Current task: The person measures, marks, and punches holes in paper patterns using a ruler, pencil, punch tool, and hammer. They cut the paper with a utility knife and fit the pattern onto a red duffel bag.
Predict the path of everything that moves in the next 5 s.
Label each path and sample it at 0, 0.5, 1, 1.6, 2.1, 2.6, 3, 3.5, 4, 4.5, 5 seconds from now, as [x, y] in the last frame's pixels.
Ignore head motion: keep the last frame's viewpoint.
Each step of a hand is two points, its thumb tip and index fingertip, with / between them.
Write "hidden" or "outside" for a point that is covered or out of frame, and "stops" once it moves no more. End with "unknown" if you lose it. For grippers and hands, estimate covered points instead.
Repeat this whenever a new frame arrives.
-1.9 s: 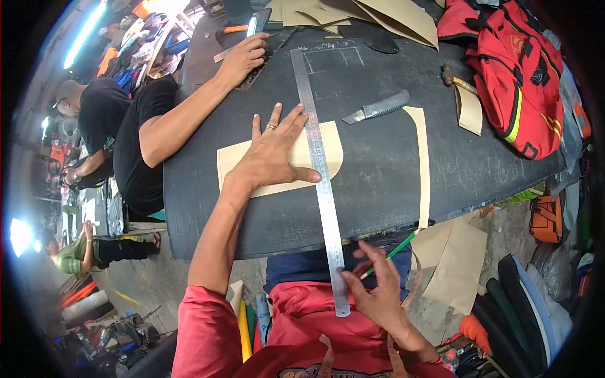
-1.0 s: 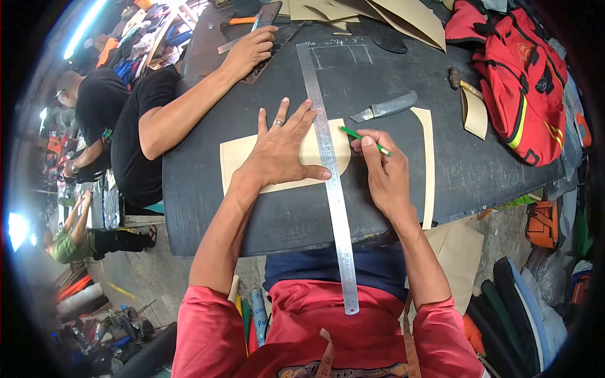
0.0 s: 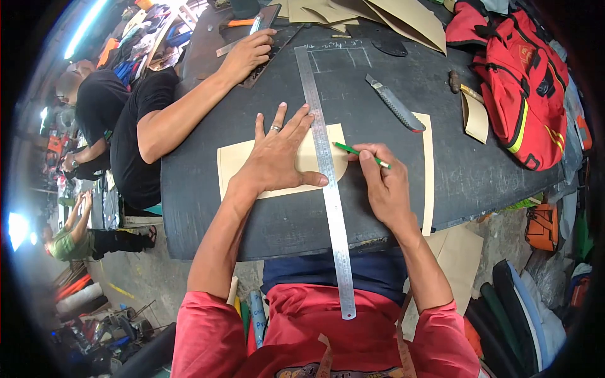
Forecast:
tan paper pattern with rounded corner: [284, 162] [284, 162] [284, 162] [284, 162] [284, 161] [285, 174] [298, 182] [285, 170] [283, 169] [283, 169] [280, 146]
long steel ruler: [329, 181] [329, 181] [329, 181] [329, 181] [380, 144] [374, 185] stops
green pencil: [361, 155] [357, 157] [350, 134] [351, 208] [423, 191] [484, 281] [426, 272] [441, 245] [472, 168] [339, 205] [352, 212]
pinkish measuring tape: [402, 342] [402, 342] [402, 342] [402, 342] [402, 342] [402, 342] [387, 340] [369, 344] [276, 299] [354, 295] [358, 281]
right hand: [364, 153]/[358, 150] [357, 157]/[352, 153] [349, 130]/[343, 131] [338, 249]/[341, 227] [401, 229]/[408, 208] [470, 276]/[466, 269] [411, 270]/[423, 261] [382, 295]/[373, 285] [432, 176]/[426, 168] [338, 211]/[321, 196] [343, 219]/[341, 208]

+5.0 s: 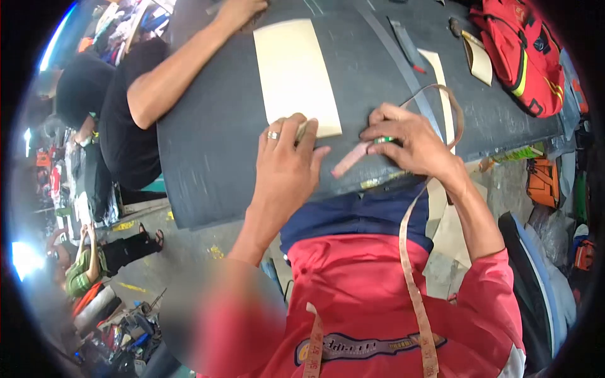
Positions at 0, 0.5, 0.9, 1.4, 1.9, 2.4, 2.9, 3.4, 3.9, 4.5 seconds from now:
green pencil: [383, 140] [387, 110] [373, 105] [372, 104] [368, 104] [378, 92] [339, 115] [326, 107] [319, 109] [454, 156]
pinkish measuring tape: [416, 200] [405, 216] [402, 209] [411, 208] [410, 210] [404, 210] [403, 220] [399, 222] [395, 221] [401, 225]
left hand: [324, 151]/[316, 124] [323, 162]/[318, 136] [328, 163]/[320, 132] [355, 171]/[333, 130] [358, 168]/[326, 128] [355, 164]/[326, 128] [355, 163]/[325, 128] [354, 163]/[324, 128] [354, 162]/[324, 128] [291, 129]/[295, 104]
right hand: [374, 149]/[371, 136] [376, 113]/[383, 108] [360, 119]/[371, 111] [358, 114]/[379, 116] [362, 117]/[370, 116] [359, 96]/[377, 87] [327, 83]/[335, 103] [313, 93]/[324, 102] [304, 93]/[320, 99] [441, 165]/[453, 149]

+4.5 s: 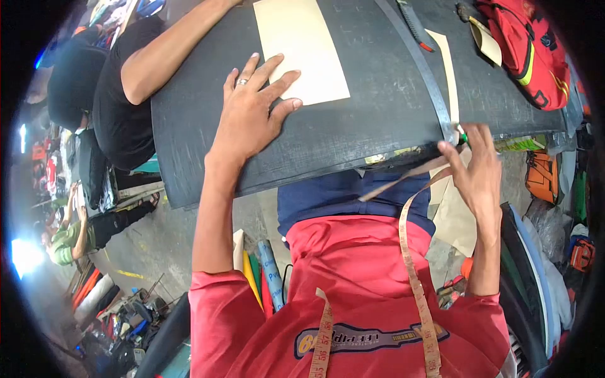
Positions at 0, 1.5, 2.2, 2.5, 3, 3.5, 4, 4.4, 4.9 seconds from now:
tan paper pattern with rounded corner: [302, 49] [343, 10] stops
long steel ruler: [423, 68] [355, 101] [355, 102] [355, 102] [355, 102] [355, 102] [355, 102] [366, 83] [444, 80]
green pencil: [462, 135] [393, 200] [402, 52] [388, 44] [384, 41] [396, 53] [423, 85] [424, 138] [483, 113]
narrow tan paper strip: [450, 77] [450, 77] [450, 77] [450, 77] [450, 77] [450, 77] [450, 77] [450, 77] [452, 90]
pinkish measuring tape: [408, 203] [404, 257] stops
left hand: [292, 99]/[297, 73] [345, 77]/[331, 21] unknown
right hand: [449, 143]/[461, 127] [373, 197]/[379, 192] [406, 43]/[390, 50] [390, 38]/[379, 46] [386, 36]/[377, 44] [398, 43]/[390, 55] [414, 73]/[401, 71] [397, 170]/[407, 144] [462, 136]/[474, 115]

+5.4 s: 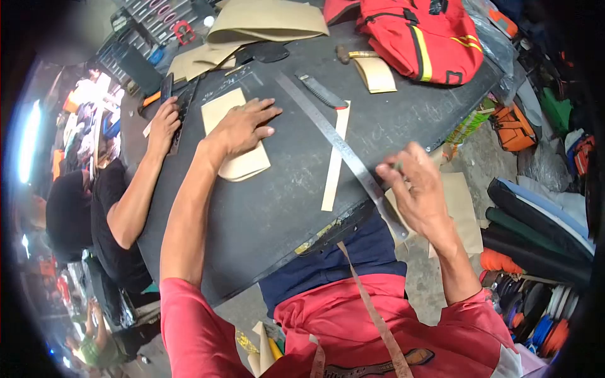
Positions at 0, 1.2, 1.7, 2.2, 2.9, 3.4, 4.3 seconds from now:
tan paper pattern with rounded corner: [235, 135] [234, 154] [236, 185] [236, 185] [231, 189] [225, 194] [225, 194]
green pencil: [399, 168] [329, 118] stops
wooden-handled hammer: [364, 55] [362, 52] [367, 17] [349, 62] [303, 184] [296, 203] [303, 203]
small metal hole punch: [234, 71] [234, 71] [241, 63] [229, 97] [210, 168] [219, 152] [234, 144]
left hand: [270, 131]/[277, 110] [244, 123]/[241, 110] [228, 71]/[232, 64] unknown
right hand: [384, 169]/[389, 168] [361, 55]/[353, 49] outside unknown

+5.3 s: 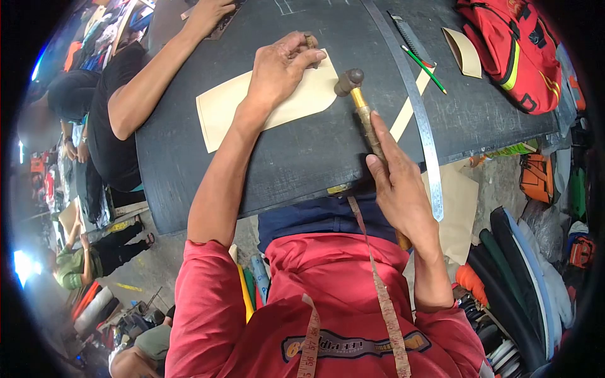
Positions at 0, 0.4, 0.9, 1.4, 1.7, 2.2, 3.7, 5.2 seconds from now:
tan paper pattern with rounded corner: [269, 97] [269, 97] [269, 97] [269, 97] [269, 97] [268, 96] [298, 81] [263, 67]
wooden-handled hammer: [372, 140] [409, 70] [410, 57] [456, 73] [461, 75] [467, 94] stops
small metal hole punch: [311, 45] [319, 48] [321, 52] [299, 40] [239, 43] [226, 134] [274, 86] [324, 147]
pinkish measuring tape: [381, 288] [381, 288] [381, 288] [381, 288] [381, 288] [381, 288] [381, 288] [512, 291]
left hand: [320, 53]/[314, 49] [323, 57]/[320, 50] [323, 58]/[320, 53] [308, 41]/[305, 44] [251, 48]/[255, 49] [234, 114]/[233, 108] [288, 78]/[275, 57] [309, 140]/[335, 135]
right hand: [373, 156]/[377, 113] [410, 95]/[410, 51] [402, 76]/[396, 20] [456, 85]/[458, 59] [464, 81]/[463, 58] [316, 69]/[306, 44] [451, 88]/[447, 77] [571, 205]/[575, 193]

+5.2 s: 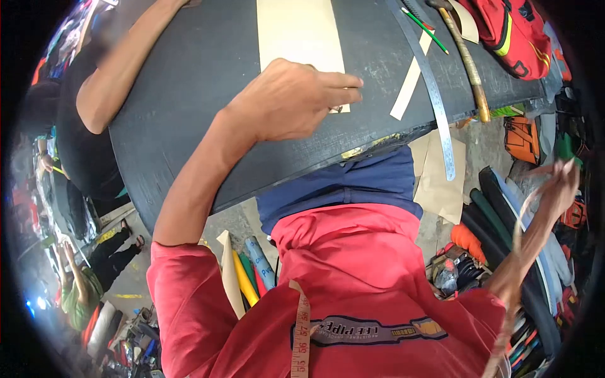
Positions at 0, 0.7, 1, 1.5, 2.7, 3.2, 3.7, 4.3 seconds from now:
small metal hole punch: [337, 107] [283, 60] [277, 52] [269, 50] [265, 50] [264, 46] [262, 43] [189, 27]
pinkish measuring tape: [517, 246] [462, 136] [462, 137] [466, 140] [467, 128] [468, 128] [468, 127] [475, 92]
left hand: [320, 100]/[347, 94] [275, 56]/[298, 54] [284, 55]/[293, 50] [290, 55]/[288, 48] [289, 62]/[282, 59] [294, 52]/[281, 54] [289, 45]/[286, 45] [195, 19]/[192, 8]
right hand: [569, 165]/[571, 155] [333, 165]/[315, 130] [350, 144]/[350, 138] [348, 92]/[348, 86] [351, 55]/[352, 52] [350, 55]/[352, 53] [350, 56]/[352, 54] [303, 99]/[297, 55]

